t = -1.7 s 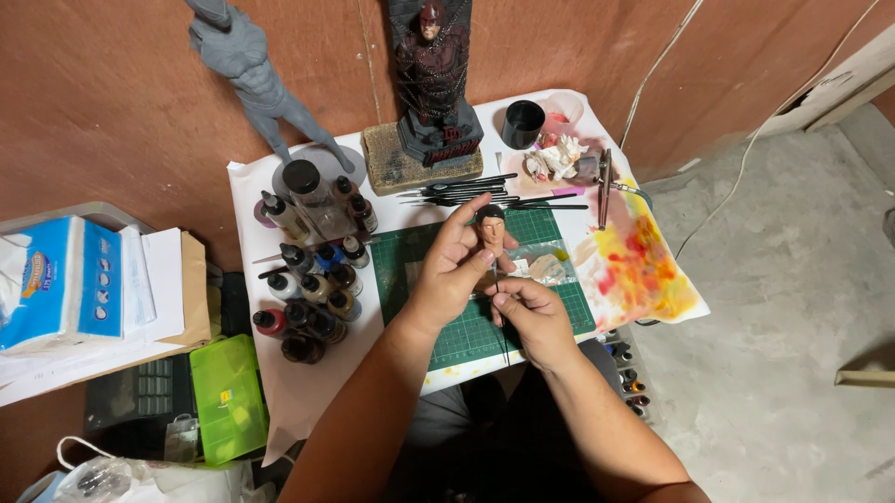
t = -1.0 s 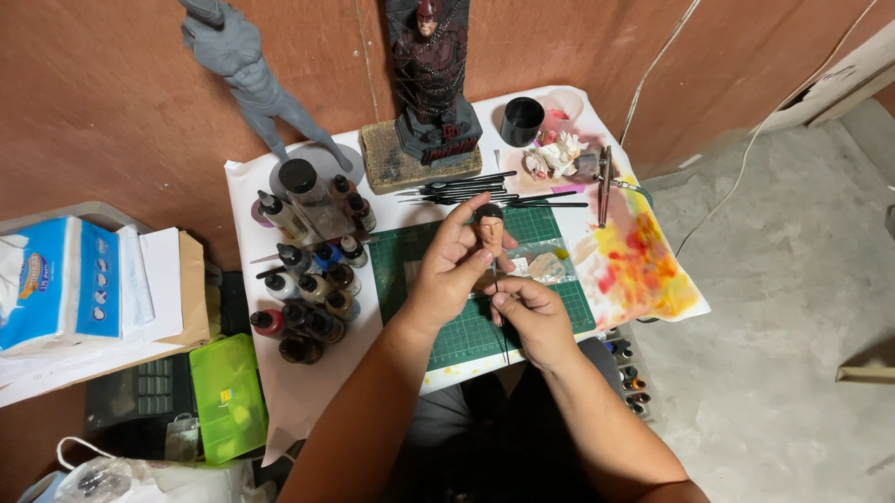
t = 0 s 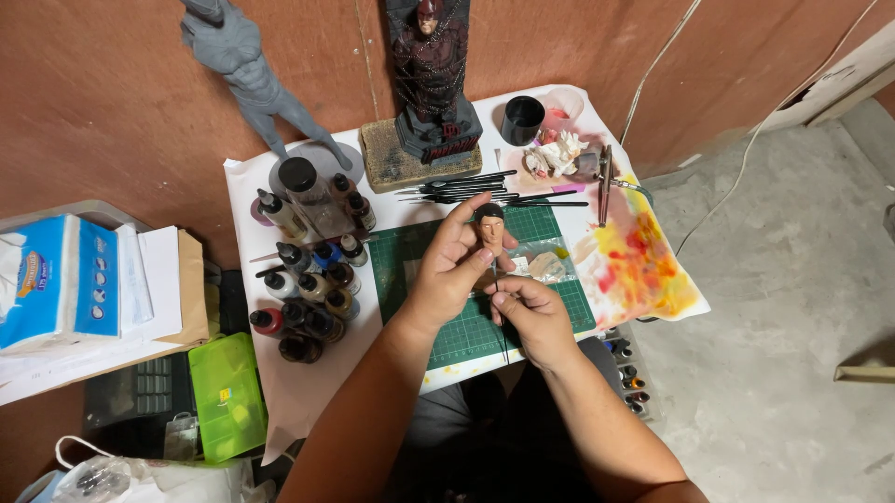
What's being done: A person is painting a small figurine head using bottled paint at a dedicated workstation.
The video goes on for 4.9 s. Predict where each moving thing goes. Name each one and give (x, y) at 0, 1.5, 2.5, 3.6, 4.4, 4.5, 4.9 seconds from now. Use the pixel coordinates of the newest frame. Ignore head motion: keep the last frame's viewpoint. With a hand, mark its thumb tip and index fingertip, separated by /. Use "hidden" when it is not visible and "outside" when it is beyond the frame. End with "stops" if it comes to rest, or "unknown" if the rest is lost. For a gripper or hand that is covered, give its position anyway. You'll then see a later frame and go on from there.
left hand: (490, 252)/(484, 192) (493, 254)/(485, 194) (489, 254)/(493, 198) (499, 264)/(506, 203) stops
right hand: (496, 296)/(489, 288) (496, 294)/(489, 288) (497, 297)/(492, 289) (488, 318)/(490, 299) (495, 333)/(494, 315) (499, 326)/(499, 303) (512, 329)/(504, 305)

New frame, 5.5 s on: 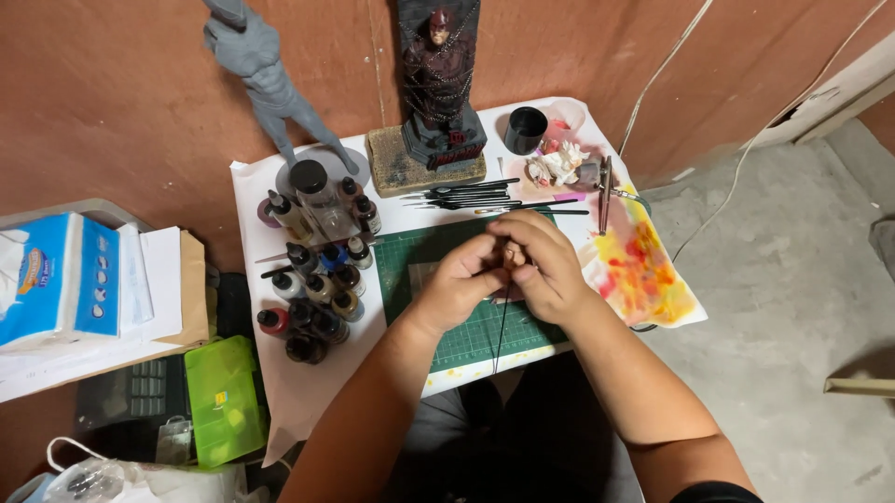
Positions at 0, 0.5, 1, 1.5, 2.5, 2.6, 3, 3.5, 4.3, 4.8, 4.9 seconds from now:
black-haired figurine head on a stick: (513, 251) (514, 250) hidden hidden (489, 283) (492, 281) (507, 286) (508, 291) (496, 294) stops
left hand: (513, 280)/(521, 252) (516, 277)/(526, 243) (734, 430)/(751, 397) (585, 500)/(609, 480) (497, 320)/(477, 252) (497, 317)/(485, 255) (512, 322)/(500, 255) (514, 328)/(500, 259) (509, 333)/(487, 266) (507, 328)/(493, 268) (502, 325)/(487, 267)
right hand: (524, 272)/(494, 225) (567, 260)/(509, 217) (542, 423)/(531, 379) (560, 467)/(520, 445) (506, 368)/(495, 374) (507, 366)/(497, 372) (515, 325)/(502, 324) (513, 323)/(501, 329) (511, 359)/(495, 355) (509, 361)/(493, 352) (508, 367)/(493, 358)

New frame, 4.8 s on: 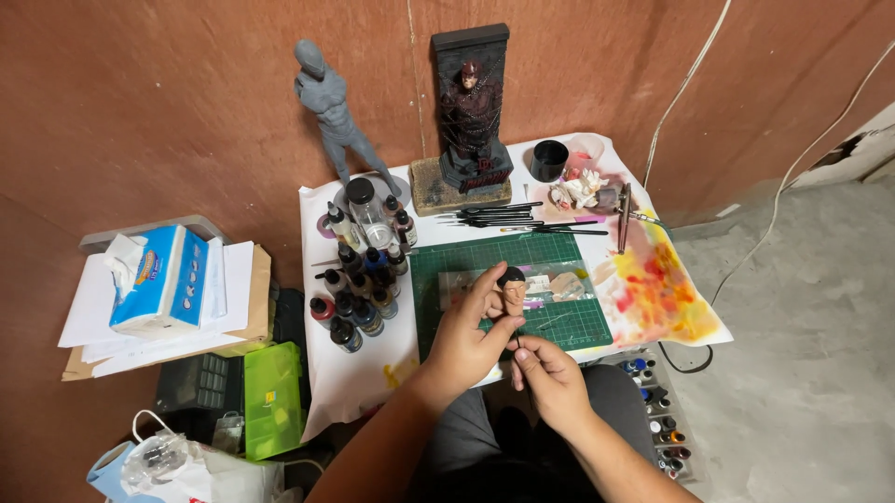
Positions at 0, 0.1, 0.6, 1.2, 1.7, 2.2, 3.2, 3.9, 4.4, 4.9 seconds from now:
black-haired figurine head on a stick: (513, 288) (509, 286) (516, 294) (475, 207) (436, 111) (433, 115) (430, 118) (428, 124) (421, 133) (418, 106)
left hand: (517, 319)/(505, 264) (514, 317)/(499, 263) (522, 328)/(521, 327) (482, 223)/(480, 268) (435, 141)/(431, 154) (431, 144)/(428, 153) (418, 154)/(425, 160) (425, 155)/(428, 157) (430, 157)/(425, 160) (426, 136)/(421, 144)
right hand: (521, 354)/(508, 346) (521, 360)/(508, 352) (526, 377)/(514, 375) (515, 406)/(508, 394) (513, 407)/(508, 409) stops

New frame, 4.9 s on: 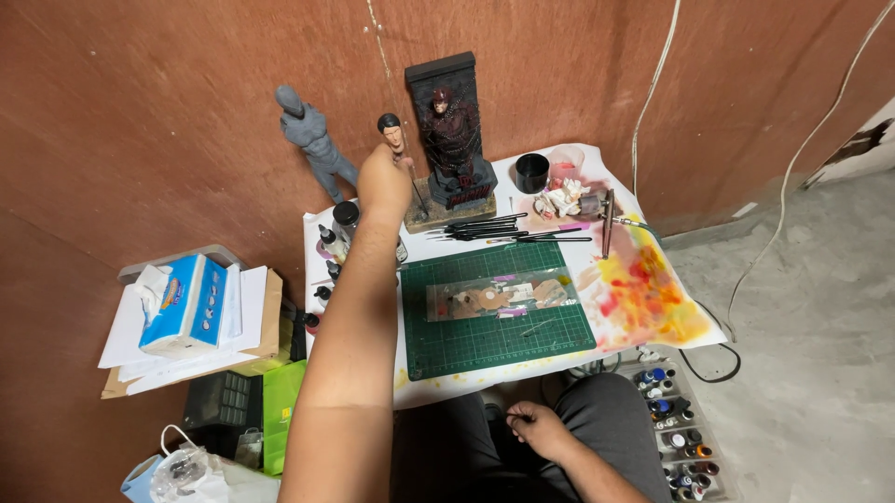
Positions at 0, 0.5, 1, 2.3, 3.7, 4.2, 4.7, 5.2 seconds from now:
black-haired figurine head on a stick: (392, 131) (396, 126) (399, 126) (394, 155) stops
left hand: (403, 158)/(400, 166) (400, 157)/(403, 163) (402, 158)/(403, 164) (408, 181)/(403, 179) (457, 351)/(443, 321) (448, 358)/(437, 337) (394, 465)/(443, 483) (378, 490)/(433, 494)
right hand: (509, 419)/(506, 422) (509, 418)/(506, 421) (508, 419)/(505, 420) (509, 419)/(507, 419) (567, 312)/(564, 294) (561, 311)/(557, 296) (573, 288)/(571, 292) (577, 287)/(573, 291)

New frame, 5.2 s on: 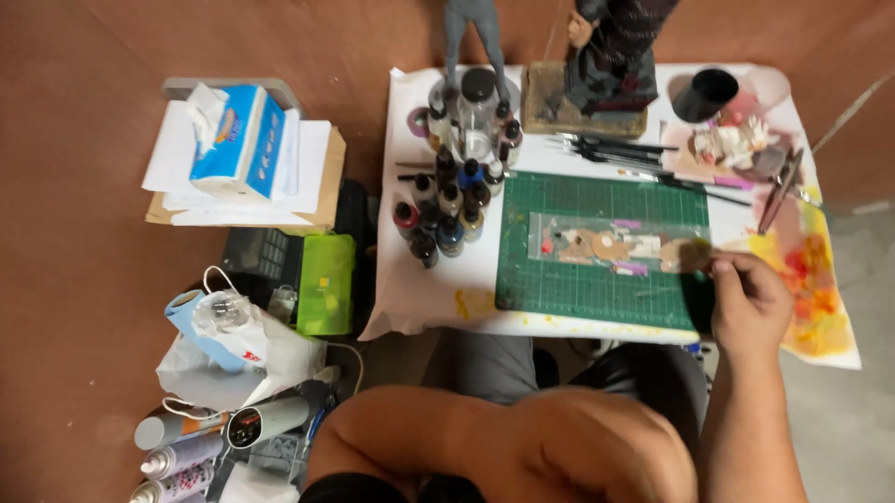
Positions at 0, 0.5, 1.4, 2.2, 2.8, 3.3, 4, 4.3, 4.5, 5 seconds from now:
brown paint bottle with white label: (477, 198) (477, 198) (477, 198) (477, 198) (477, 198) (477, 198) (503, 199) (516, 200) (582, 238) (656, 284)
left hand: outside (525, 300)/(532, 304) (465, 200)/(463, 192) (448, 142)/(448, 132) (417, 147)/(417, 143) (423, 147)/(422, 145) (475, 197)/(464, 188) (506, 182)/(497, 179) (566, 199)/(575, 195) (655, 295)/(668, 257)
right hand: (724, 261)/(716, 263) (701, 267)/(702, 283) (668, 249)/(658, 268) (667, 251)/(657, 268) (667, 248)/(657, 262) (666, 250)/(656, 267) (661, 251)/(651, 269) (665, 253)/(655, 268) (657, 250)/(649, 262) (656, 300)/(665, 269)

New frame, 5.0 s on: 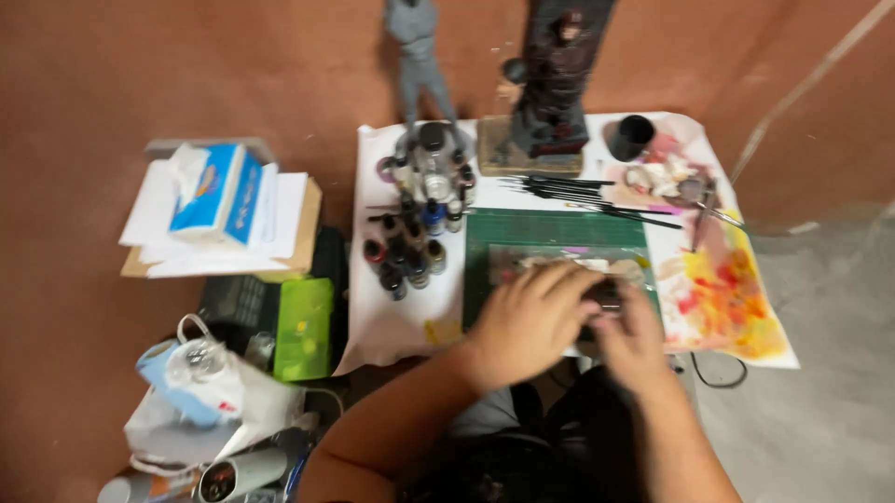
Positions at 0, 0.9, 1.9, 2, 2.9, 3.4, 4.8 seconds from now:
brown paint bottle with white label: (601, 300) (648, 276) (637, 297) (642, 311) (611, 319) (585, 364) (560, 386)
left hand: (593, 307)/(600, 273) (523, 307)/(523, 316) (520, 308)/(521, 313) (521, 309)/(521, 312) (538, 348)/(538, 338) (546, 426)/(539, 420) (555, 395)/(567, 370)
right hand: (606, 316)/(610, 287) (635, 282)/(654, 265) (623, 307)/(643, 286) (663, 315)/(646, 291) (627, 329)/(623, 302) (596, 376)/(593, 338) (583, 399)/(597, 355)

